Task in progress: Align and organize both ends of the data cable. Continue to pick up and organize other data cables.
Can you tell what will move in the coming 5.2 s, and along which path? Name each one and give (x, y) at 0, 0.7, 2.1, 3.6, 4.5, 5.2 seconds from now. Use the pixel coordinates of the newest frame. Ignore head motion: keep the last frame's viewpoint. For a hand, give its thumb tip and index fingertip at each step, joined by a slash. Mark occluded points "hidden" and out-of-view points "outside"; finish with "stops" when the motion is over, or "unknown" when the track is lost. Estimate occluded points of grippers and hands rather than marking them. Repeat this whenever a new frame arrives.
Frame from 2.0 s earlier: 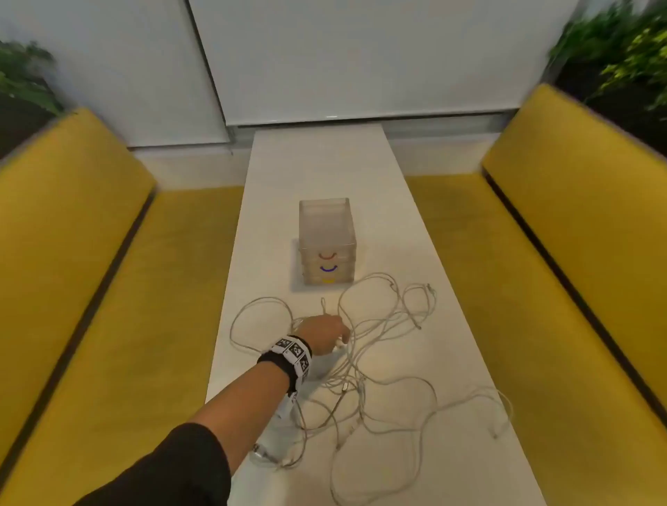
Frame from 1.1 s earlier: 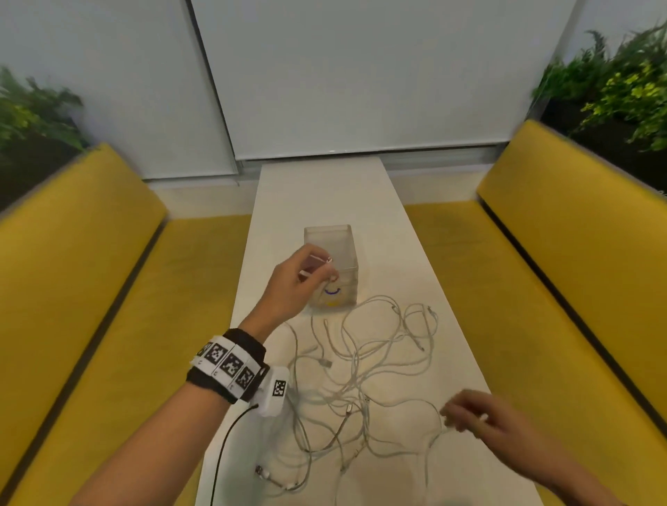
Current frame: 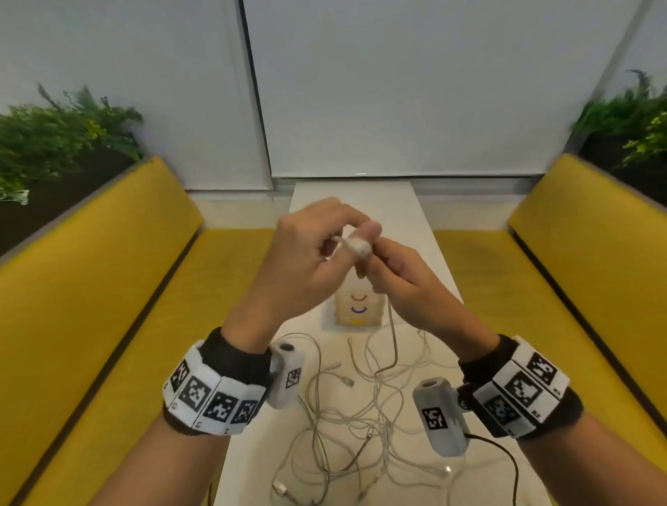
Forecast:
bunch of white data cables: (370, 402) (368, 400) (370, 395) (361, 391) (377, 392) (367, 378)
left hand: (367, 222)/(363, 237) (204, 144)/(215, 192) (356, 254)/(364, 273) (312, 189)/(293, 196) (405, 280)/(389, 289) (292, 177)/(290, 212)
right hand: (361, 250)/(359, 273) (431, 316)/(446, 340) (422, 281)/(419, 282) (403, 316)/(413, 341) (409, 281)/(397, 281) (431, 332)/(428, 355)

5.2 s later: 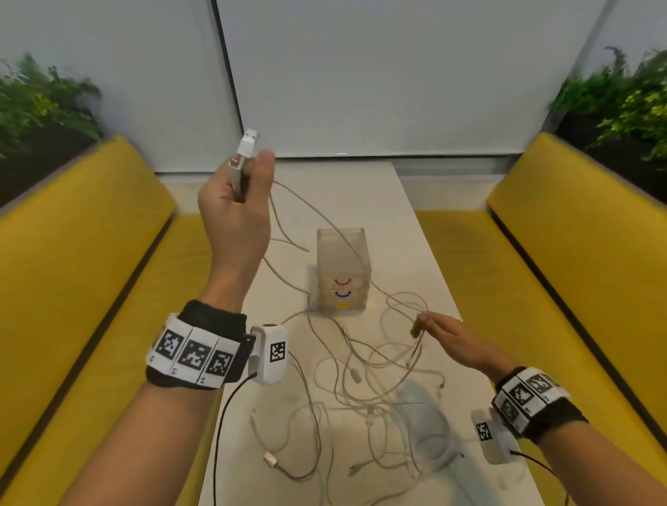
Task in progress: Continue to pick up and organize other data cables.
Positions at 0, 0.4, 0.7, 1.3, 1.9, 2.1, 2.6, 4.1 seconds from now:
bunch of white data cables: (354, 365) (356, 371) (351, 379) (359, 377) (349, 360) (359, 365) (351, 361) (332, 364)
left hand: (267, 152)/(266, 192) (315, 199)/(323, 228) (315, 227)/(298, 220) (345, 227)/(341, 245) (228, 159)/(255, 181) (365, 205)/(357, 214) (195, 125)/(214, 167) (273, 203)/(267, 232)
right hand: (417, 315)/(413, 338) (428, 363)/(415, 360) (422, 398)/(441, 395) (389, 257)/(388, 263) (379, 267)/(381, 288) (388, 251)/(380, 281) (426, 276)/(443, 316) (364, 352)/(366, 353)

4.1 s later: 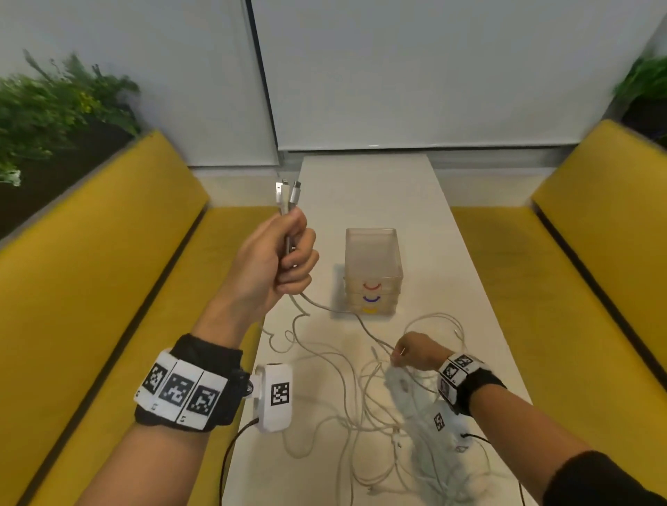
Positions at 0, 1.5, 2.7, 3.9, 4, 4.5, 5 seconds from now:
bunch of white data cables: (360, 381) (367, 378) (363, 385) (386, 380) (394, 369) (386, 356) (407, 381)
left hand: (300, 211)/(293, 244) (287, 170)/(290, 205) (317, 196)/(333, 224) (421, 263)/(423, 262) (422, 253)/(416, 257) (338, 178)/(351, 190) (435, 275)/(414, 299)
right hand: (393, 363)/(394, 364) (439, 291)/(474, 313) (444, 365)/(443, 367) (414, 263)/(418, 257) (421, 250)/(422, 245) (410, 300)/(423, 329) (435, 284)/(436, 309)

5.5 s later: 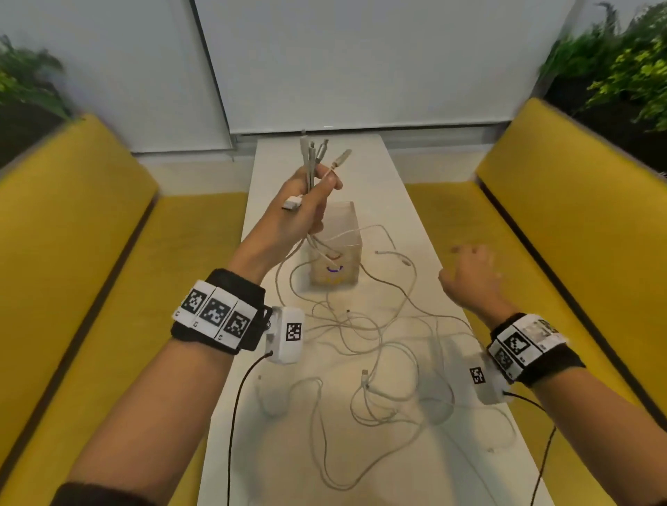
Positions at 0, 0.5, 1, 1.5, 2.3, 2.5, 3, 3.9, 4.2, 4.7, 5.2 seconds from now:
bunch of white data cables: (349, 323) (340, 328) (327, 334) (341, 332) (372, 336) (371, 323) (384, 326) (362, 314) (358, 310) (348, 307) (344, 308)
left hand: (330, 177)/(336, 189) (319, 232)/(297, 247) (299, 238)/(286, 265) (310, 218)/(303, 239) (345, 221)/(351, 230) (298, 175)/(322, 179) (387, 156)/(406, 170) (283, 122)/(279, 149) (310, 156)/(306, 175) (307, 148)/(313, 172) (270, 135)/(278, 158)
right hand: (442, 273)/(453, 261) (265, 403)/(276, 392) (270, 412)/(279, 410) (367, 255)/(350, 235) (364, 262)/(358, 258) (390, 254)/(385, 264) (386, 237)/(383, 253) (438, 264)/(465, 287) (441, 284)/(458, 263) (401, 402)/(400, 398) (443, 337)/(444, 358)

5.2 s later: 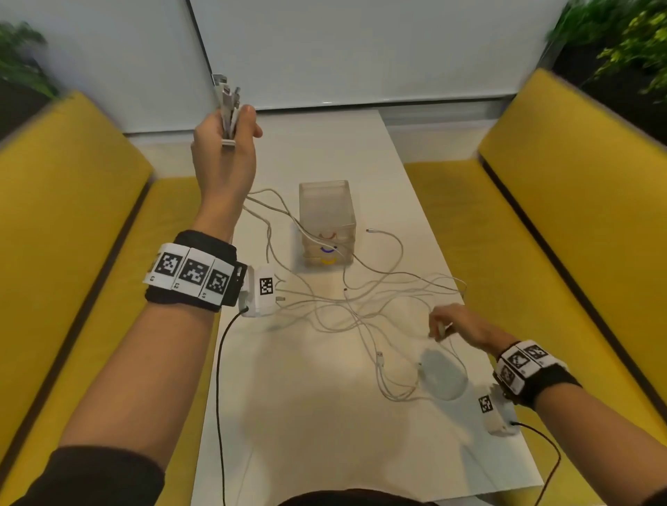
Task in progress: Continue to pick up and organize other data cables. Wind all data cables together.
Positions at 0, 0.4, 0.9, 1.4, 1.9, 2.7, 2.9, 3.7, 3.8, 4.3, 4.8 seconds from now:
bunch of white data cables: (333, 287) (338, 288) (340, 289) (354, 282) (346, 256) (348, 272) (353, 271) (351, 269) (355, 270) (357, 254) (349, 241)
left hand: (250, 107)/(260, 132) (277, 121)/(283, 146) (327, 162)/(311, 197) (338, 159)/(341, 189) (229, 115)/(240, 139) (290, 143)/(291, 166) (346, 169)/(350, 191) (353, 152)/(343, 195) (342, 147)/(332, 190) (335, 141)/(310, 184) (322, 135)/(317, 185)
right hand: (434, 315)/(435, 335) (384, 396)/(392, 382) (401, 265)/(403, 279) (356, 225)/(367, 249) (411, 282)/(416, 298) (436, 316)/(449, 266) (362, 278)/(360, 243) (334, 241)/(333, 251) (325, 240)/(341, 257) (347, 291)/(363, 291) (325, 255)/(342, 261)

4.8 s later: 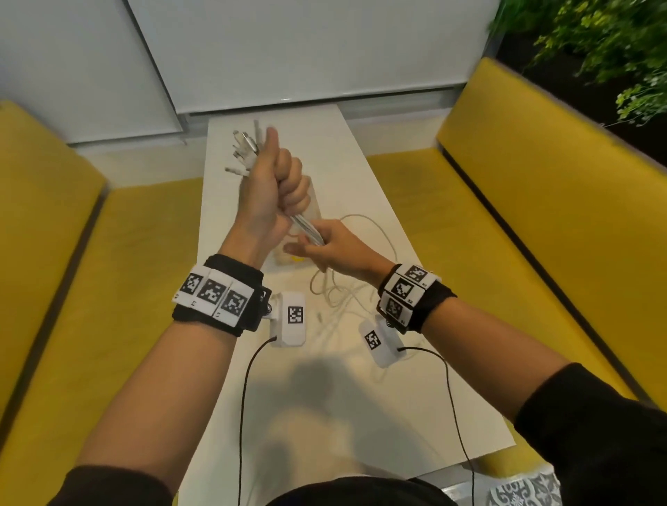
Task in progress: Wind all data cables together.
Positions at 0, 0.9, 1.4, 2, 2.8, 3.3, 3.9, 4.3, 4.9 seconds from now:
bunch of white data cables: (311, 235) (331, 252) (320, 198) (316, 206) (309, 204) (310, 254) (306, 266) (316, 275) (352, 259)
left hand: (271, 130)/(271, 181) (337, 256)/(324, 257) (292, 189)/(277, 205) (306, 200)/(296, 210) (284, 196)/(275, 207) (313, 182)/(287, 194) (297, 140)/(290, 161) (290, 136)/(279, 183) (358, 287)/(316, 290)
right hand: (289, 251)/(307, 255) (338, 252)/(356, 255) (367, 225)/(390, 232) (397, 271)/(410, 217) (403, 256)/(432, 264) (316, 247)/(326, 180) (280, 216)/(286, 238) (295, 228)/(296, 243) (323, 256)/(332, 251)

